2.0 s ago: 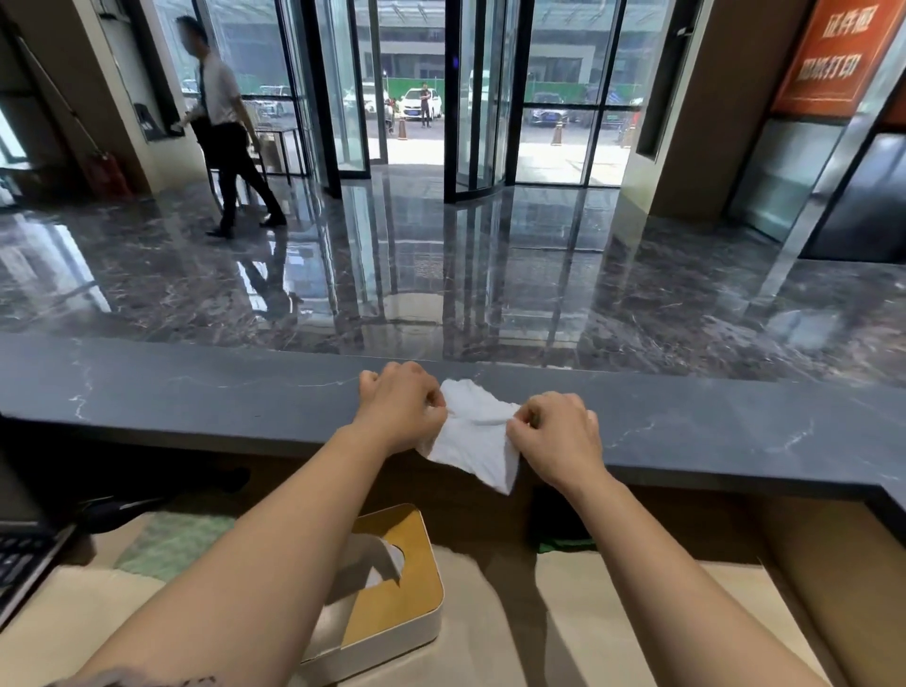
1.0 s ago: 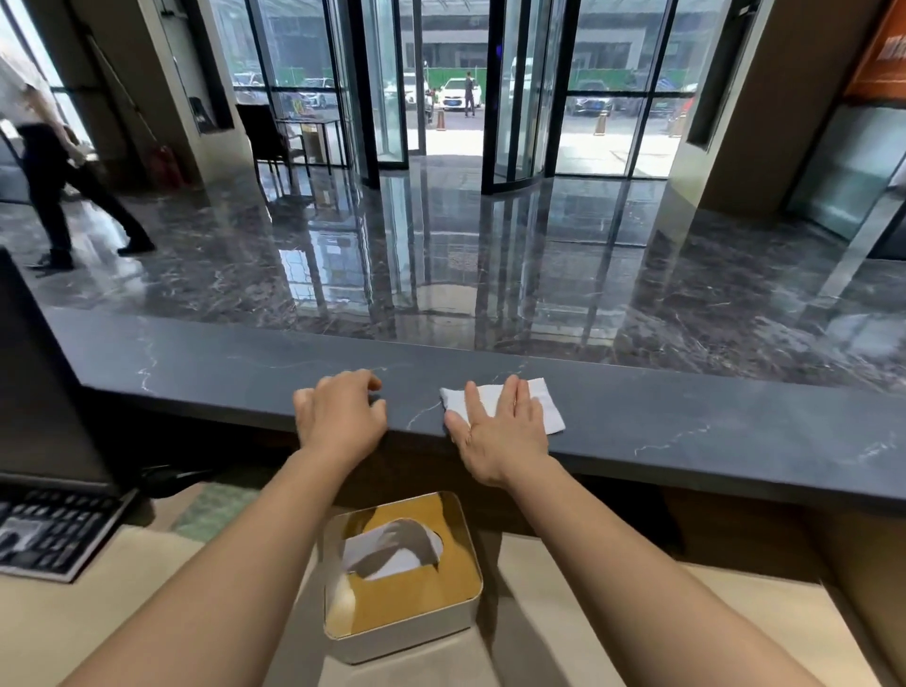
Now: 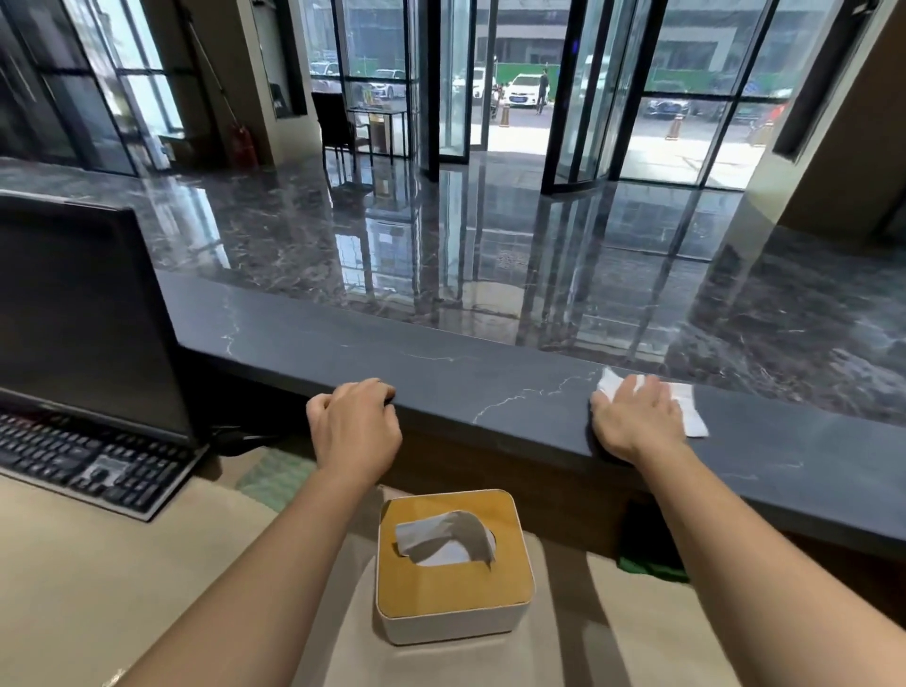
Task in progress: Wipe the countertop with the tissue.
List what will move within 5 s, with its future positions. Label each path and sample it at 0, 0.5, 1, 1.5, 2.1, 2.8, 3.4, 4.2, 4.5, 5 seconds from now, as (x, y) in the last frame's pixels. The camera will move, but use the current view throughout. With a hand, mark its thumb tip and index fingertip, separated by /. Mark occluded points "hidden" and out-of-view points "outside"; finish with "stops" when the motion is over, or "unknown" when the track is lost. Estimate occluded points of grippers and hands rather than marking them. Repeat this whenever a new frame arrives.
white tissue: (651, 399) (419, 374) (444, 357) (395, 332) (267, 332) (466, 354) (313, 364) (413, 405) (535, 434) (755, 482)
left hand: (384, 397)/(388, 381) (329, 421)/(316, 385) (311, 411)/(309, 369) (287, 403)/(275, 367) (286, 407)/(269, 362) (331, 402)/(314, 368) (265, 395)/(270, 376) (359, 408)/(346, 375) (457, 425)/(437, 379) (572, 460)/(566, 412)
right hand: (601, 391)/(636, 376) (403, 385)/(406, 356) (432, 366)/(437, 342) (400, 338)/(398, 335) (280, 345)/(270, 338) (470, 373)/(459, 362) (296, 391)/(295, 350) (434, 445)/(396, 422) (565, 481)/(522, 450) (778, 540)/(741, 465)

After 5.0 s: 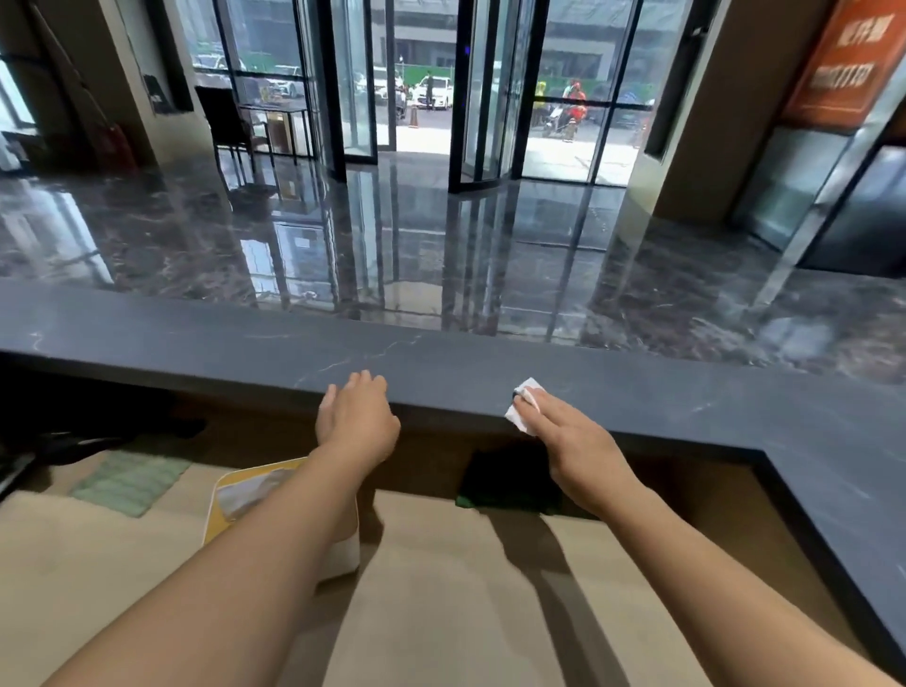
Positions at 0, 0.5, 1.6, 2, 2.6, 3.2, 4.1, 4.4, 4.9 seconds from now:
white tissue: (525, 405) (423, 370) (421, 333) (588, 359) (500, 343) (523, 365) (560, 379) (664, 382) (584, 344)
left hand: (378, 407)/(377, 368) (369, 419)/(380, 373) (395, 397)/(383, 371) (418, 396)/(410, 356) (419, 396)/(408, 358) (418, 397)/(407, 356) (491, 395)/(484, 359) (523, 391)/(513, 378) (528, 393)/(517, 372)
right hand: (544, 448)/(513, 393) (403, 388)/(405, 363) (403, 348)/(409, 330) (561, 364)/(576, 359) (485, 358)/(488, 339) (489, 380)/(507, 356) (533, 397)/(544, 380) (650, 396)/(649, 374) (564, 363)/(573, 348)

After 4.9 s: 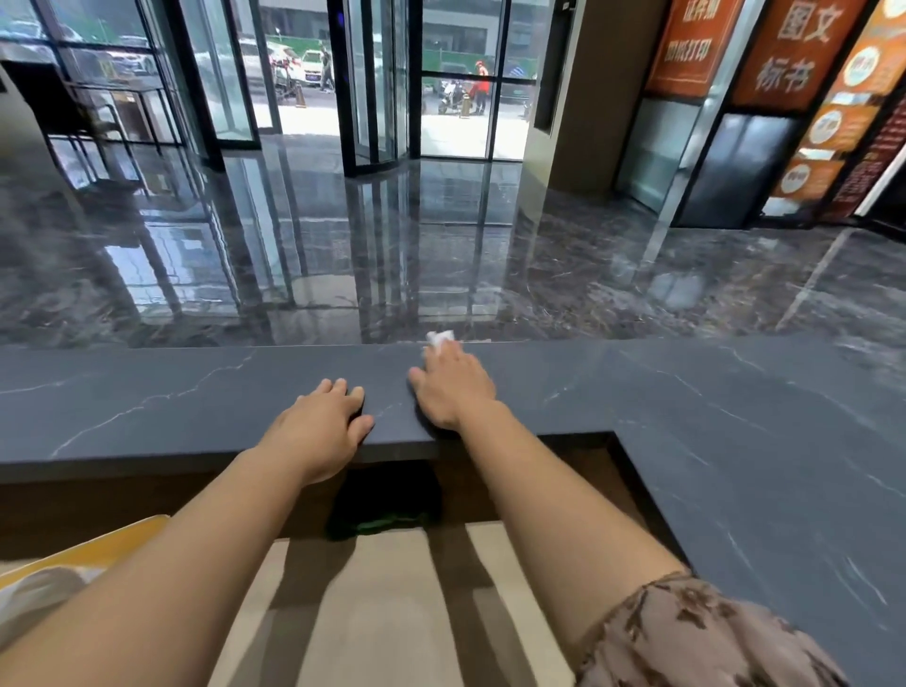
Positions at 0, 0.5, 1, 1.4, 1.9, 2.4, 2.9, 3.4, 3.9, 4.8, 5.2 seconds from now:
white tissue: (440, 341) (566, 346) (525, 409) (521, 412) (256, 438) (172, 440) (478, 429) (694, 406) (681, 431) (680, 409) (699, 482)
left hand: (371, 412)/(364, 385) (369, 412)/(362, 383) (360, 419)/(353, 401) (257, 424)/(264, 384) (118, 447)/(140, 403) (93, 459)/(123, 413) (343, 428)/(365, 388) (482, 414)/(503, 373) (546, 408)/(560, 375) (559, 416)/(566, 392) (565, 438)/(568, 420)
right hand: (418, 367)/(432, 346) (557, 363)/(556, 351) (533, 448)/(515, 414) (512, 416)/(522, 411) (231, 442)/(244, 436) (156, 462)/(159, 444) (473, 434)/(473, 428) (706, 410)/(705, 383) (694, 404)/(680, 413) (631, 431)/(626, 393) (672, 537)/(647, 467)

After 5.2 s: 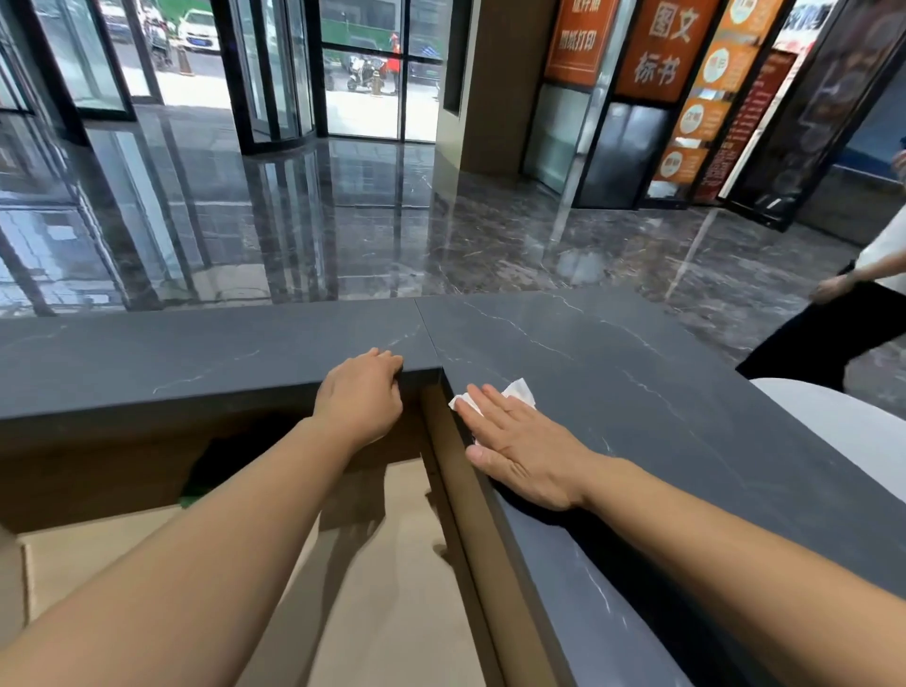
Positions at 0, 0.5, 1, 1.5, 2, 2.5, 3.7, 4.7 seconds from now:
white tissue: (495, 398) (490, 381) (580, 319) (531, 316) (560, 298) (474, 299) (548, 334) (625, 296)
left hand: (391, 376)/(400, 362) (412, 390)/(423, 368) (496, 388)/(477, 385) (497, 386)/(478, 353) (499, 383)/(478, 350) (509, 381)/(480, 344) (542, 386)/(513, 349) (578, 394)/(545, 365)
right hand: (470, 445)/(460, 393) (459, 415)/(456, 372) (552, 331)/(546, 312) (496, 327)/(497, 306) (532, 308)/(529, 304) (430, 307)/(434, 292) (537, 355)/(521, 334) (599, 303)/(591, 298)

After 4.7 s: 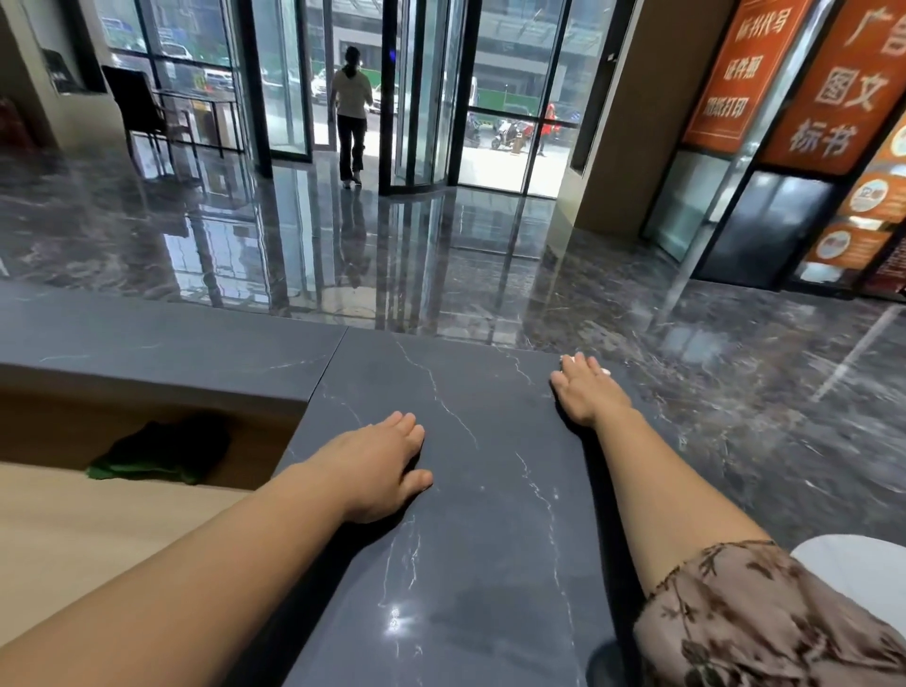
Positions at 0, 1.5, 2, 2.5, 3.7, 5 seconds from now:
white tissue: (600, 371) (629, 494) (670, 655) (606, 488) (469, 485) (540, 537)
left hand: (434, 469)/(425, 425) (422, 475)/(407, 459) (380, 555)/(377, 525) (397, 514)/(390, 500) (298, 501)/(305, 472) (260, 513)/(283, 490)
right hand: (561, 373)/(564, 366) (656, 511)/(643, 518) (705, 678)/(691, 676) (632, 496)/(624, 498) (478, 500)/(487, 478) (548, 554)/(566, 540)

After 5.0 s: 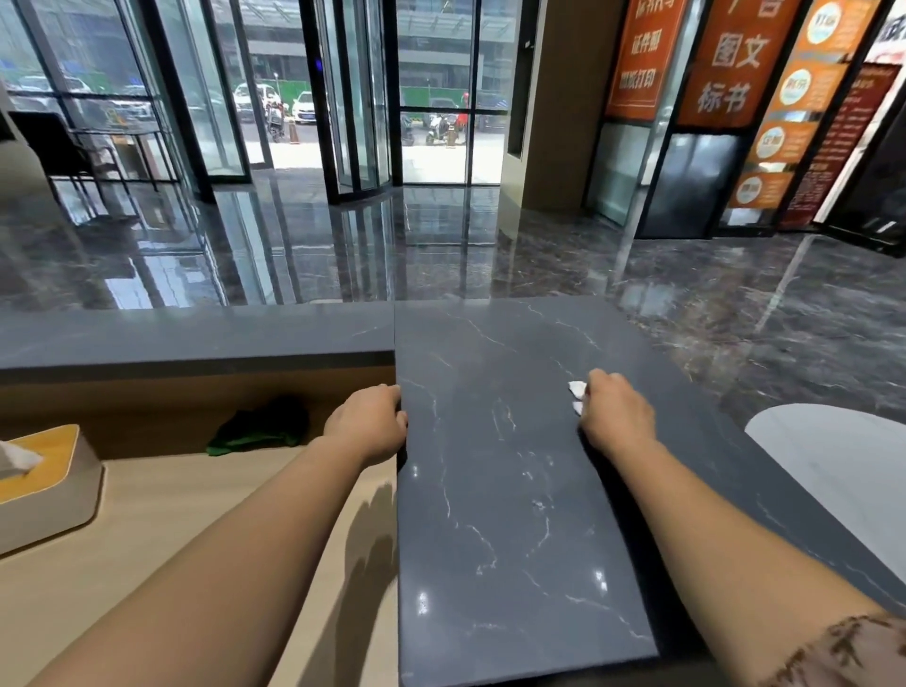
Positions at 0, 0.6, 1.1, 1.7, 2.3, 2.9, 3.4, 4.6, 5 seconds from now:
white tissue: (579, 395) (406, 358) (390, 362) (395, 488) (430, 510) (435, 453) (591, 416) (398, 613) (612, 563)
left hand: (406, 405)/(410, 395) (364, 411)/(363, 383) (346, 440)/(344, 412) (333, 511)/(349, 463) (361, 513)/(388, 479) (412, 513)/(410, 471) (411, 510)/(410, 477) (387, 562)/(406, 537) (446, 555)/(446, 516)
right hand: (587, 403)/(596, 393) (420, 359)/(420, 355) (403, 361)/(398, 357) (409, 488)/(404, 487) (447, 513)/(447, 503) (440, 454)/(443, 439) (595, 426)/(612, 412) (413, 630)/(416, 589) (624, 575)/(633, 560)

